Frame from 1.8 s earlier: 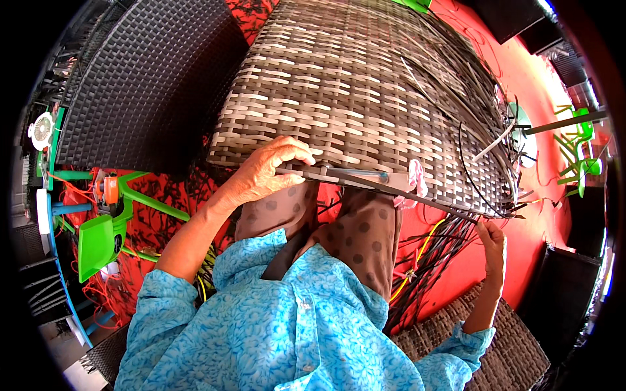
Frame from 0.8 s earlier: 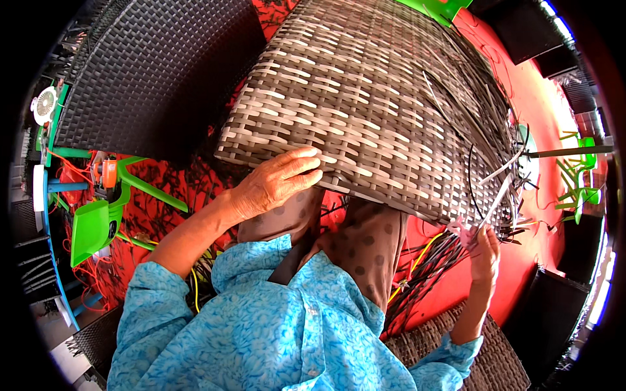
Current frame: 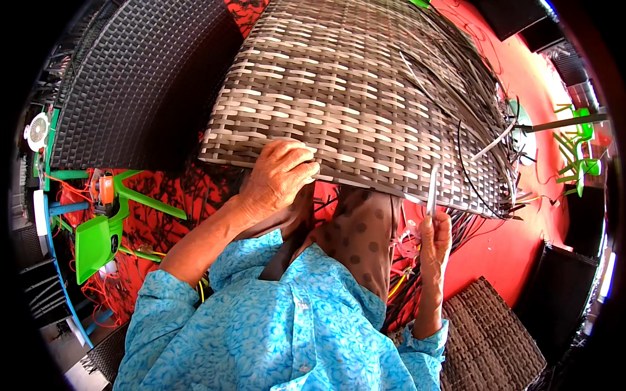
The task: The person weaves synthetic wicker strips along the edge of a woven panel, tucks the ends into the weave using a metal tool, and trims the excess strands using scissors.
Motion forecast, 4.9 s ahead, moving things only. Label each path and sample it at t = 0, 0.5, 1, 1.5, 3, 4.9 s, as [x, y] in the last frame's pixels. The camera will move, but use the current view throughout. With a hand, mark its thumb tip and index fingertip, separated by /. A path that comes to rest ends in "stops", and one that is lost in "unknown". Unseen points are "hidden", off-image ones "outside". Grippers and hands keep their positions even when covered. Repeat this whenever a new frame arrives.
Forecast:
metal scissors with pink-wrapped handles: [429, 214] [409, 237] [404, 234] [401, 220] [391, 194] [393, 185]
long brown synthetic wicker strip: [362, 186] [355, 185] [407, 169] [394, 169] [369, 171] [432, 195]
left hand: [308, 177]/[315, 164] [322, 166]/[326, 152] [350, 151]/[347, 149] [352, 167]/[346, 156] [344, 170]/[344, 161] [343, 145]/[340, 157]
right hand: [425, 218]/[426, 213] [394, 237]/[408, 216] [402, 242]/[406, 218] [409, 228]/[407, 208] [398, 204]/[398, 187] [528, 265]/[529, 258]

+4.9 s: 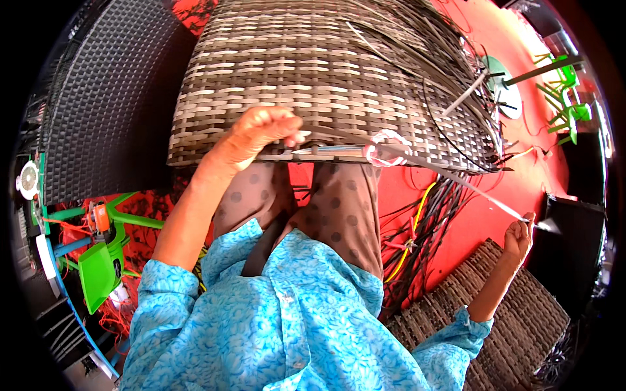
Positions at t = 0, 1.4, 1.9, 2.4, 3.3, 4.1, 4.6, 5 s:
long brown synthetic wicker strip: [411, 158] [285, 179] [306, 171] [302, 160] [311, 155] [245, 153] [246, 147] [249, 152]
left hand: [295, 120]/[298, 134] [258, 178]/[250, 177] [294, 186]/[299, 173] [283, 159]/[289, 154] [295, 151]/[302, 136] [298, 164]/[298, 157] [297, 162]/[299, 152] [291, 171]/[303, 151]
right hand: [533, 219]/[533, 211] [295, 199]/[303, 167] [335, 167]/[320, 163] [341, 186]/[332, 180] [327, 162]/[331, 141] [328, 151]/[334, 150] [323, 140]/[337, 143] [352, 148]/[359, 155]

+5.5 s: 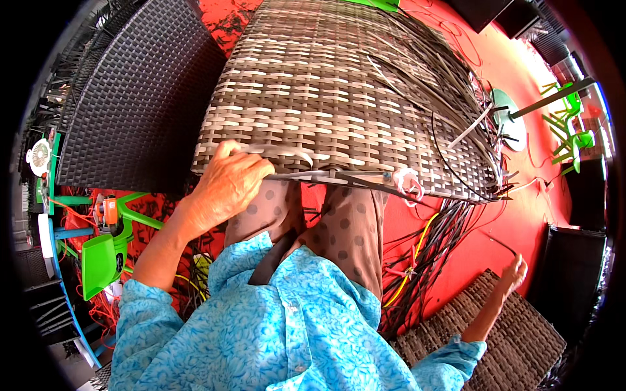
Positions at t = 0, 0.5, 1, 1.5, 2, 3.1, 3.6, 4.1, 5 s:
metal scissors with pink-wrapped handles: [379, 177] [379, 177] [379, 177] [379, 177] [379, 177] [374, 175] [467, 190] [430, 195] [419, 202]
long brown synthetic wicker strip: [362, 183] [334, 178] [323, 174] [325, 176] [319, 174] [343, 181] [357, 185] [367, 188] [370, 204]
left hand: [260, 177]/[265, 173] [309, 179]/[305, 167] [316, 184]/[308, 167] [314, 182]/[302, 165] [302, 180]/[304, 148] [305, 191]/[319, 169] [319, 200]/[332, 172] [329, 188]/[335, 174] [347, 195]/[353, 184]
right hand: [520, 252]/[515, 255] [432, 231]/[442, 218] [358, 203]/[371, 194] [359, 205]/[376, 192] [366, 192]/[366, 186] [385, 178]/[384, 167] [474, 201]/[467, 202] [425, 216]/[431, 197] [418, 227]/[415, 208]

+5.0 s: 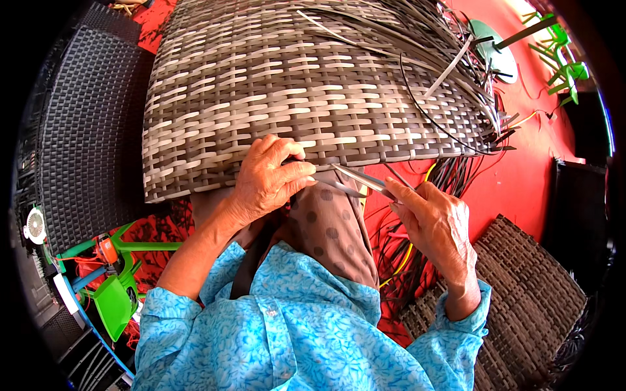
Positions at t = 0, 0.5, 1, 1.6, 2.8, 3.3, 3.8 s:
metal scissors with pink-wrapped handles: [383, 188] [375, 185] [380, 184] [375, 188] [371, 189] [353, 189] [366, 192]
long brown synthetic wicker strip: [337, 186] [334, 179] [327, 169] stops
left hand: [308, 181]/[310, 168] [304, 176]/[309, 166] [309, 160]/[308, 151] stops
right hand: [401, 204]/[393, 182] [398, 201]/[387, 177] [398, 194]/[390, 174] [399, 207]/[383, 179] [394, 207]/[383, 181] [374, 207]/[370, 175] [396, 212]/[383, 180]

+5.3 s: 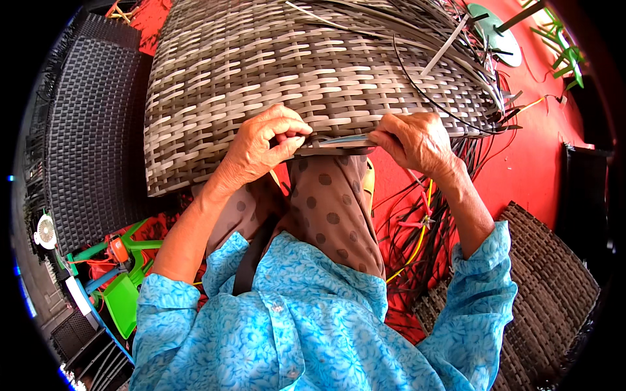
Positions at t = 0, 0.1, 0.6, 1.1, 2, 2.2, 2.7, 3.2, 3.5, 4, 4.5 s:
metal scissors with pink-wrapped handles: [366, 140] [362, 140] [328, 176] stops
long brown synthetic wicker strip: [328, 152] [326, 155] [322, 154] [355, 184] [323, 186] [213, 228] [176, 199] [262, 189] [253, 161] [190, 215] [204, 207]
left hand: [297, 140]/[306, 132] [296, 138]/[306, 132] [290, 132]/[303, 125] [346, 216]/[358, 172] [264, 227]/[214, 199] [185, 294]/[111, 281] [321, 250]/[300, 178] [220, 192]/[209, 190] [203, 186]/[184, 160] [260, 201]/[276, 185] [279, 212]/[280, 198]
right hand: [371, 136]/[389, 131] [367, 130]/[384, 126] [357, 158]/[357, 148] [339, 207]/[344, 193] [351, 160]/[352, 161] [299, 148]/[306, 149] [287, 203]/[278, 184] [330, 204]/[331, 192] [338, 187]/[343, 178] [290, 194]/[302, 191] [307, 194]/[304, 203]

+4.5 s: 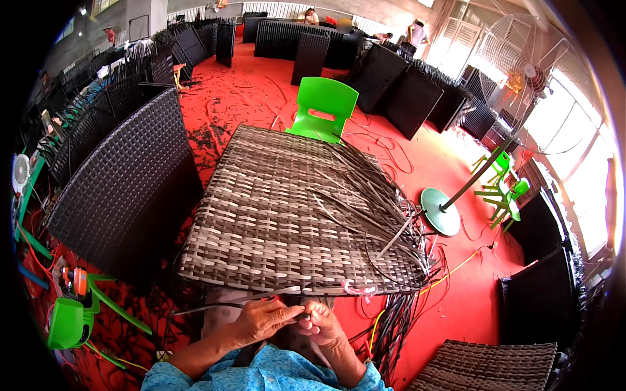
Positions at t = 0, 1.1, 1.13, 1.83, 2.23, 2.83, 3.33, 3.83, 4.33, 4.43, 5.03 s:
long brown synthetic wicker strip: [240, 300] [260, 284] [243, 272] [252, 281] [258, 303] [212, 275] [204, 268] [205, 270] [196, 268] [192, 269] [177, 276]
left hand: [289, 318]/[299, 307] [248, 254]/[251, 252] [243, 248]/[247, 246] [236, 253]/[243, 246] [260, 271]/[266, 262] [278, 300]/[282, 291] [274, 287]/[279, 279] [281, 286]/[286, 279] [281, 283]/[280, 282] [283, 281]/[280, 281] [294, 283]/[290, 281]
right hand: [312, 309]/[308, 315] [280, 313]/[278, 314] [277, 312]/[275, 313] [387, 356]/[384, 354] [357, 299]/[347, 295] [338, 289]/[331, 288] [331, 292]/[325, 290] [329, 291]/[324, 288] [320, 304]/[317, 305] [316, 303]/[314, 301] [310, 299]/[318, 291]

